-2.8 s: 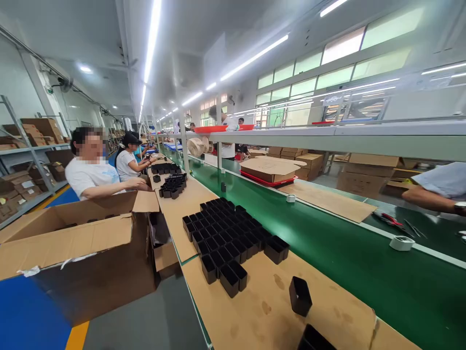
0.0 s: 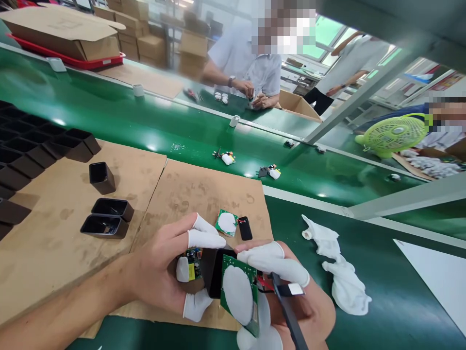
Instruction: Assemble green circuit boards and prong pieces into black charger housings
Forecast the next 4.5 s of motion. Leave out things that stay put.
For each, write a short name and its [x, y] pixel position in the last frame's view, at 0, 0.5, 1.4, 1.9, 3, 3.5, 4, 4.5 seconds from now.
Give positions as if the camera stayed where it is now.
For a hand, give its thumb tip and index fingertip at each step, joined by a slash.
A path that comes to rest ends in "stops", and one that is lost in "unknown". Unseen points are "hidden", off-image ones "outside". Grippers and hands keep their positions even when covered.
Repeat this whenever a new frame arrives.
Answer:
green circuit board with white paste: [240, 294] [229, 284] [240, 285] [233, 287] [226, 279] [226, 277] [224, 272] [220, 272]
black prong cap: [288, 310] [273, 305] [290, 307] [279, 311] [260, 304] [258, 295] [250, 284] [238, 278]
left hand: [210, 287]/[231, 247] [218, 296]/[231, 244] [210, 280]/[228, 248] [213, 294]/[227, 249] [216, 299]/[228, 252] [213, 292]/[226, 249] [216, 294]/[224, 246] [222, 299]/[223, 252]
right hand: [238, 327]/[250, 261] [225, 308]/[241, 257] [237, 317]/[251, 252] [224, 322]/[242, 254] [216, 296]/[232, 253] [215, 304]/[232, 252] [219, 285]/[230, 249] [205, 291]/[221, 248]

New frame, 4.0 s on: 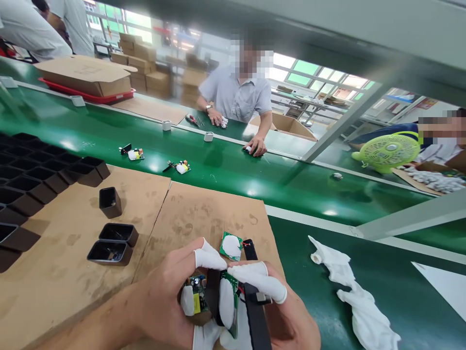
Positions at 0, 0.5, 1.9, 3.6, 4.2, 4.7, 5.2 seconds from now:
black charger housing: [213, 294] [217, 296] [222, 298] hidden hidden [124, 314] [150, 328]
black prong cap: [256, 316] [243, 309] [246, 299] hidden hidden [132, 274] [156, 283]
left hand: [222, 329]/[228, 273] [228, 335]/[227, 279] [212, 322]/[230, 277] unknown
right hand: [224, 317]/[234, 276] [209, 325]/[225, 275] [217, 323]/[230, 259] unknown

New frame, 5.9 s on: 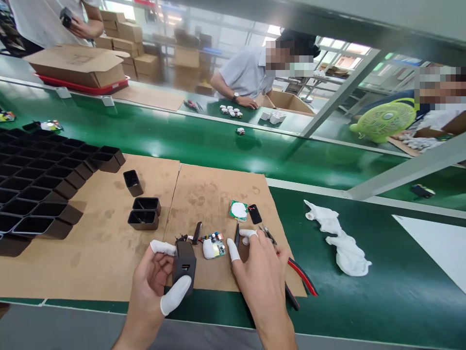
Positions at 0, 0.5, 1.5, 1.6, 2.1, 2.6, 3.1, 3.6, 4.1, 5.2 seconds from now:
black charger housing: [184, 267] [183, 266] [183, 274] [185, 276] [186, 280] [194, 286] [197, 281] [196, 281] [195, 282] [185, 267]
black prong cap: [183, 239] [179, 239] [166, 245] [167, 247] [164, 250] [172, 254] [178, 247] [174, 253] [172, 257] [166, 241]
black tweezers: [237, 239] [249, 264] [223, 307] [224, 307] [226, 309] [230, 321] [230, 313] [226, 310] [224, 318] [230, 312]
left hand: [189, 277]/[171, 255] [190, 273]/[171, 255] [191, 283]/[166, 265] [194, 284]/[169, 266] [194, 286]/[171, 271] [194, 296]/[176, 276] [194, 292]/[176, 261] [196, 286]/[186, 262] [191, 289]/[185, 266] [190, 278]/[175, 258]
right hand: [239, 242]/[240, 247] [245, 266]/[236, 258] [214, 295]/[205, 299] [216, 294]/[209, 306] [209, 294]/[197, 274] [213, 308]/[203, 277] [214, 297]/[199, 284] [212, 299]/[200, 271] [210, 303]/[201, 313] [224, 303]/[209, 291]

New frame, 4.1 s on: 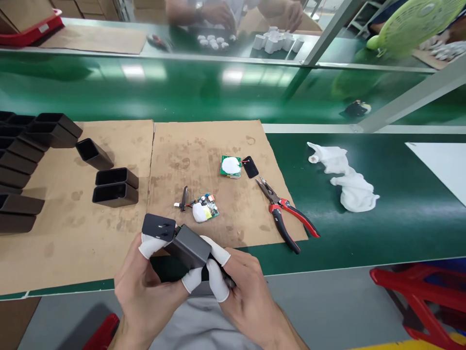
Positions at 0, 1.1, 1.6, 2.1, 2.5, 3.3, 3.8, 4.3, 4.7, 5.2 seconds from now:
black charger housing: [189, 248] [177, 235] [167, 232] [122, 232] [139, 230] [134, 230] [133, 227] [133, 229] [115, 239] [116, 239]
green circuit board with white paste: hidden hidden hidden [102, 239] [149, 226] [130, 232] [128, 233] [119, 238] hidden hidden
black prong cap: [159, 227] [150, 212] [158, 205] [79, 227] [160, 208] [117, 218] [111, 218] [83, 229] [92, 238] [96, 235]
black tweezers: [225, 275] [230, 270] [241, 209] [247, 210] stops
left hand: [188, 254]/[174, 235] [185, 244]/[164, 227] [176, 238]/[166, 216] [143, 229]/[109, 224] [145, 242]/[120, 222] [134, 248]/[125, 232] [136, 242]/[120, 235] [142, 242]/[121, 236] [136, 241]/[121, 240] [133, 241]/[122, 241]
right hand: [209, 264]/[202, 274] [223, 263]/[207, 253] [237, 204]/[233, 194] [223, 219]/[217, 207] [146, 251]/[142, 224] [135, 248]/[109, 239] [119, 253]/[101, 240] [91, 237]/[86, 231] [109, 251]/[76, 241] [111, 250]/[82, 243]

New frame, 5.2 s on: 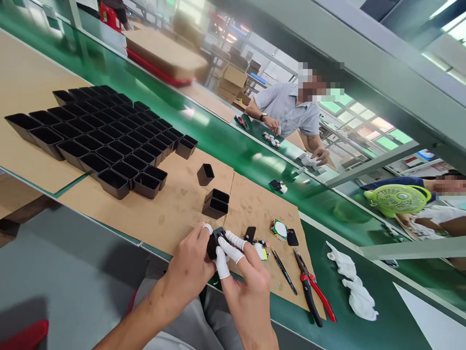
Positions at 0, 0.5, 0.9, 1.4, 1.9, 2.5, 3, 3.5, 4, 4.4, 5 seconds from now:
black charger housing: [215, 246] [215, 246] [201, 242] [195, 242] [196, 243] [197, 243] [202, 242] [206, 249] [214, 248] [206, 245] [206, 248]
black prong cap: [221, 238] [220, 238] [204, 236] [200, 236] [200, 238] [201, 236] [205, 236] [209, 241] [217, 240] [209, 236] [210, 240]
left hand: [205, 252]/[211, 249] [209, 253]/[210, 250] [190, 256]/[192, 247] [190, 251]/[187, 250] [190, 252]/[188, 252] [190, 247]/[197, 232] [194, 246]/[201, 252] [200, 251]/[207, 258] [209, 253]/[216, 232] [201, 249]/[204, 221] [202, 249]/[210, 240]
right hand: [223, 253]/[215, 239] [224, 255]/[216, 247] [209, 256]/[202, 242] [210, 253]/[198, 246] [217, 254]/[199, 249] [206, 246]/[204, 235] [210, 252]/[202, 246] [220, 261]/[207, 257] [225, 263]/[217, 250] [221, 254]/[210, 238] [222, 255]/[211, 241]

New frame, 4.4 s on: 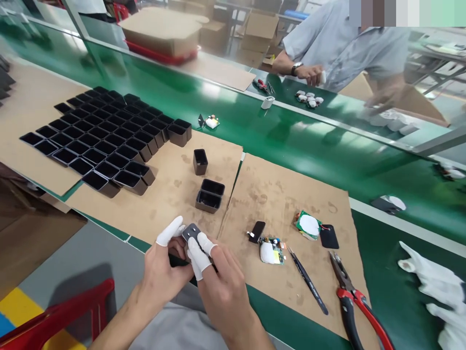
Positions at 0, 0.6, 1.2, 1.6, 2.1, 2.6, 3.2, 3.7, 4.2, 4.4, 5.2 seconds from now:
black charger housing: [187, 244] [187, 247] [207, 253] [247, 255] [287, 230] [274, 215] [277, 223] [272, 226] [272, 227] [271, 227] [281, 239]
green circuit board with white paste: hidden hidden hidden [249, 252] [293, 241] [283, 218] [291, 224] [286, 224] [285, 223] [284, 224] [303, 251]
black prong cap: [192, 234] [194, 238] [206, 251] [282, 250] [314, 231] [288, 207] [295, 211] [291, 213] [289, 212] [288, 214] [323, 257]
left hand: [188, 247]/[185, 217] [189, 247]/[193, 239] [200, 259]/[203, 228] [240, 267]/[257, 232] [281, 236]/[298, 213] [274, 216]/[283, 198] [270, 217]/[282, 206] [264, 219]/[280, 208] [265, 221]/[276, 210] [265, 222]/[273, 212] [276, 253]/[303, 228]
right hand: [204, 256]/[188, 237] [206, 257]/[191, 240] [212, 245]/[206, 242] [284, 248]/[283, 249] [335, 222]/[319, 239] [299, 234]/[317, 230] [299, 232]/[299, 230] [294, 231]/[290, 233] [294, 230]/[290, 229] [291, 232]/[288, 233] [296, 266]/[309, 231]

